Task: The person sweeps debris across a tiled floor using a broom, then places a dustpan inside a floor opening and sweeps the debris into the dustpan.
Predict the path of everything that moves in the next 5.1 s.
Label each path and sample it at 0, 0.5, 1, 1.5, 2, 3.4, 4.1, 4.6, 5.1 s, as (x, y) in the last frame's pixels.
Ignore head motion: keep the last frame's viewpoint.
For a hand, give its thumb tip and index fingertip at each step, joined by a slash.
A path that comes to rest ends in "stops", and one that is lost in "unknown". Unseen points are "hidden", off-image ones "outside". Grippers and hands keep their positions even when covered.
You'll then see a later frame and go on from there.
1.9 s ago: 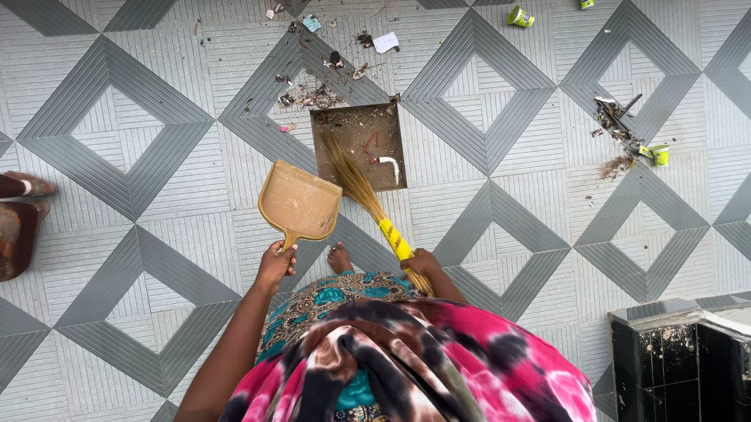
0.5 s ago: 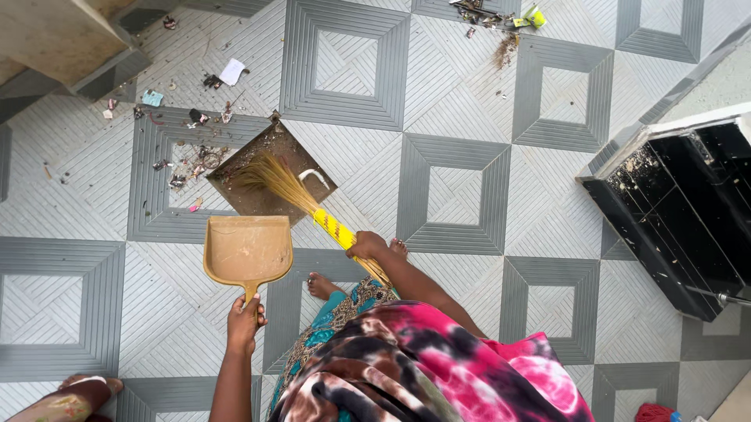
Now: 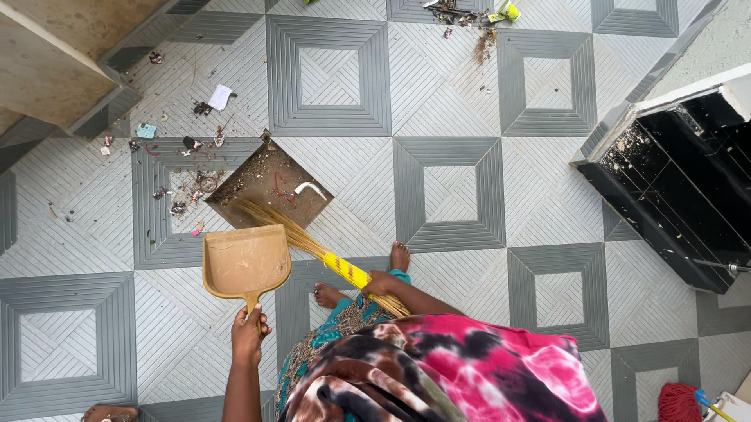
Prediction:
straw broom with yellow handle: (319, 252) (301, 228) (324, 239) (309, 248) (283, 225) (240, 270) (306, 165) (363, 181) (390, 160)
tan plastic dustpan: (246, 263) (246, 266) (242, 264) (226, 275) (212, 292) (168, 348) (176, 314) (221, 264) (235, 257)
clump of dirt and small debris: (199, 185) (199, 185) (199, 185) (199, 185) (199, 185) (199, 185) (265, 88) (349, 71) (365, 68)
left hand: (259, 304)/(258, 305) (261, 307)/(261, 308) (257, 307)/(256, 306) (244, 314)/(244, 314) (231, 330)/(232, 331) (195, 381)/(197, 380) (200, 355)/(201, 353) (242, 306)/(242, 305) (253, 299)/(252, 298)
right hand: (360, 297)/(368, 281) (351, 289)/(361, 257) (360, 284)/(369, 271) (356, 288)/(361, 251) (330, 262)/(335, 242) (282, 298)/(295, 280) (318, 205)/(329, 212) (388, 241)/(394, 237) (399, 214)/(409, 213)

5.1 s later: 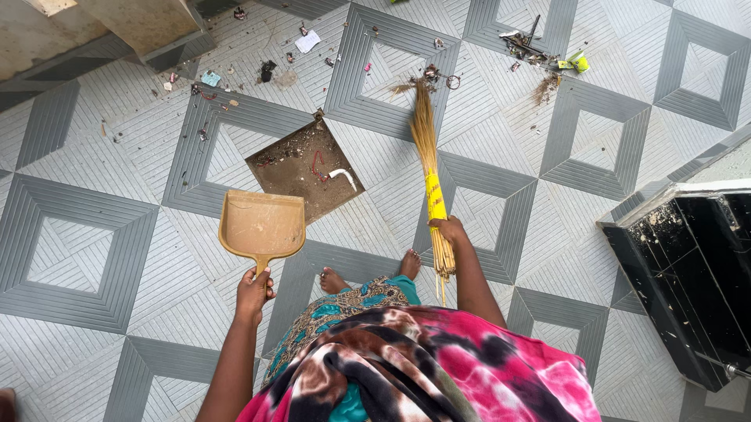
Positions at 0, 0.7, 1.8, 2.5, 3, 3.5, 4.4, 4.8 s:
straw broom with yellow handle: (431, 171) (414, 243) (276, 247) (233, 235) (282, 149) (396, 123) (404, 156) (275, 207)
tan plastic dustpan: (262, 225) (254, 233) (175, 266) (179, 298) (188, 267) (218, 214) (261, 162) (202, 182)
white paper scrap: (307, 41) (307, 41) (307, 41) (307, 41) (307, 41) (400, 6) (482, 3) (482, 3)
light blue paper scrap: (210, 79) (210, 79) (210, 79) (210, 79) (191, 62) (257, 32) stops
black crumpled scrap: (268, 70) (268, 70) (268, 70) (268, 70) (268, 70) (401, 32) (483, 66) (483, 66)
left hand: (269, 269)/(267, 268) (261, 272)/(261, 272) (197, 293)/(207, 297) (202, 324)/(212, 327) (204, 303)/(213, 306) (228, 255)/(234, 259) (260, 200)/(263, 206) (208, 221)/(212, 224)
right hand: (426, 224)/(435, 226) (416, 299)/(420, 306) (361, 269)/(355, 243) (294, 231)/(291, 217) (310, 196)/(333, 189) (391, 170)/(405, 185) (417, 230)/(430, 233) (339, 244)/(349, 227)

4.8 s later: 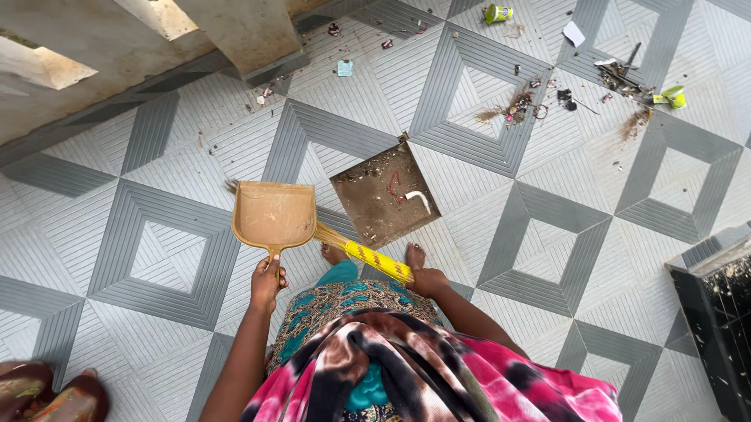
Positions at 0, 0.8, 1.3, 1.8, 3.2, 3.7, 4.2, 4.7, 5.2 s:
straw broom with yellow handle: (340, 243) (333, 169) (399, 142) (361, 146) (309, 239) (265, 164) (262, 159) (296, 225) (386, 169)
tan plastic dustpan: (275, 216) (234, 242) (251, 213) (269, 204) (238, 224) (221, 239) (223, 222) (230, 225) (249, 215)
light blue paper scrap: (344, 68) (344, 68) (373, 46) (445, 44) stops
left hand: (277, 256)/(280, 258) (243, 282)/(247, 284) (256, 258)/(259, 259) (267, 249)/(270, 250) (249, 266)/(252, 267) (235, 284)/(238, 284) (236, 269)/(240, 270) (241, 267)/(245, 268) (253, 261)/(255, 262)
right hand: (403, 288)/(414, 269) (360, 221)/(380, 215) (415, 200)/(433, 204) (388, 207)/(409, 204) (372, 278)/(380, 255) (297, 221)/(305, 230) (288, 210)/(290, 222) (352, 274)/(363, 258) (412, 233)/(426, 226)

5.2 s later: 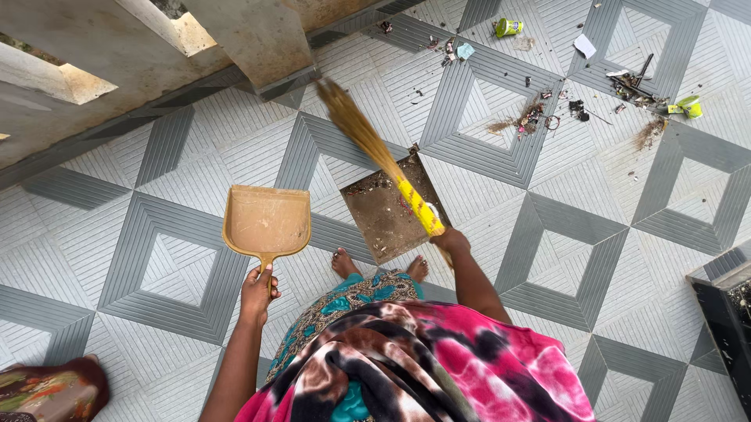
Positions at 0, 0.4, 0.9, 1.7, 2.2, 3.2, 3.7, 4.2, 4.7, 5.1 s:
straw broom with yellow handle: (399, 178) (505, 140) (515, 216) (590, 168) (508, 249) (480, 244) (478, 220) (467, 217) (465, 256) (472, 223)
tan plastic dustpan: (266, 222) (305, 205) (357, 189) (354, 181) (366, 192) (354, 188) (347, 198) (351, 199) (358, 208) (354, 215)
light blue paper scrap: (465, 50) (541, 43) (550, 45) stops
clump of dirt and small debris: (529, 117) (529, 117) (529, 117) (618, 92) stops
left hand: (269, 266)/(271, 268) (303, 249)/(304, 251) (350, 231)/(351, 234) (352, 222)/(351, 226) (361, 233)/(361, 237) (353, 228)/(353, 231) (347, 237)/(348, 240) (352, 241)/(354, 243) (358, 248)/(358, 251) (356, 256)/(357, 259)
right hand: (425, 241)/(439, 235) (490, 211)/(506, 218) (532, 285)/(548, 285) (583, 241)/(578, 252) (502, 314)/(508, 327) (533, 324)/(546, 309) (539, 283)/(541, 260) (528, 260)/(528, 242) (523, 291)/(523, 276) (553, 282)/(547, 256)

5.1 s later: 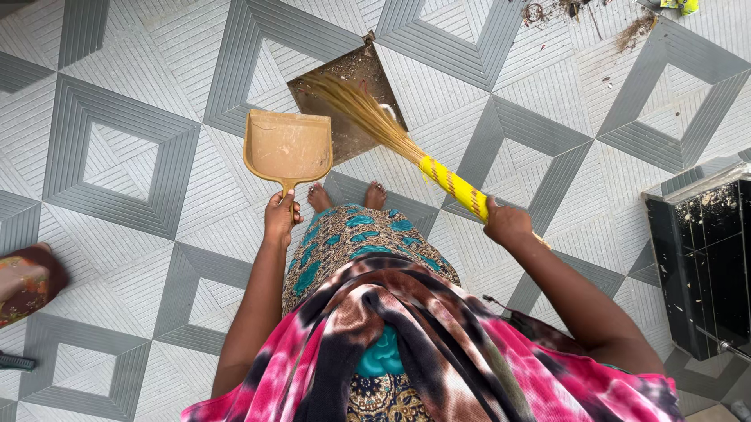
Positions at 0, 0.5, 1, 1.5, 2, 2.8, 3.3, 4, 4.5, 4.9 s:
straw broom with yellow handle: (419, 158) (412, 158) (402, 195) (399, 204) (416, 166) (394, 151) (357, 163) (352, 175) (363, 170) (370, 174)
tan plastic dustpan: (287, 147) (284, 158) (280, 162) (286, 165) (291, 158) (318, 159) (370, 160) (382, 169) (442, 145) (459, 131)
left hand: (291, 191)/(293, 194) (291, 201)/(294, 203) (287, 203)/(291, 208) (293, 206)/(297, 209) (298, 202)/(301, 204) (319, 198)/(325, 204) (367, 198)/(371, 201) (374, 208)/(374, 209) (384, 209)/(375, 216) (393, 213)/(387, 216)
right hand: (491, 224)/(492, 196) (473, 223)/(480, 196) (448, 249)/(459, 238) (443, 256)/(453, 250) (454, 240)/(466, 227) (424, 220)/(427, 225) (374, 211)/(370, 219) (370, 201)/(366, 206) (447, 191)/(452, 181) (472, 183)/(470, 176)

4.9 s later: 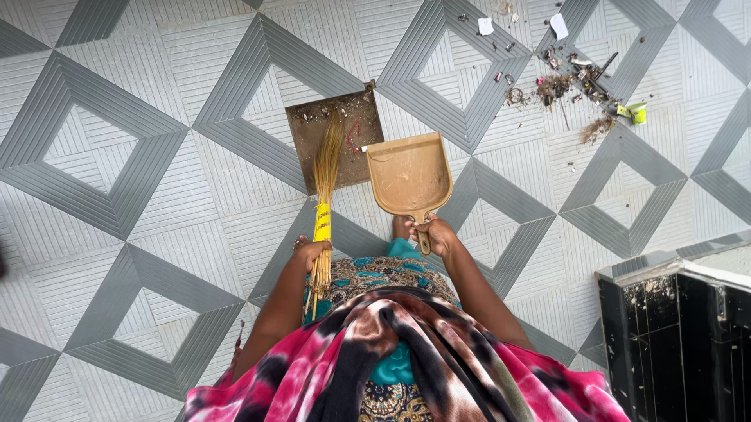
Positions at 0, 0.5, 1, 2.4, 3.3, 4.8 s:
straw broom with yellow handle: (324, 202) (336, 209) (324, 220) (341, 177) (305, 233) (320, 186)
tan plastic dustpan: (410, 175) (434, 170) (451, 174) (452, 186) (435, 175) (441, 171)
left hand: (341, 242)/(335, 244) (361, 235)/(359, 238) (356, 242)/(357, 244) (367, 209)/(363, 207) (332, 308)/(304, 289) (364, 241)/(336, 231)
right hand: (416, 223)/(416, 216) (453, 202)/(458, 208) (473, 206)/(475, 213) (473, 219)/(475, 226) (457, 208)/(458, 215) (463, 205)/(468, 211)

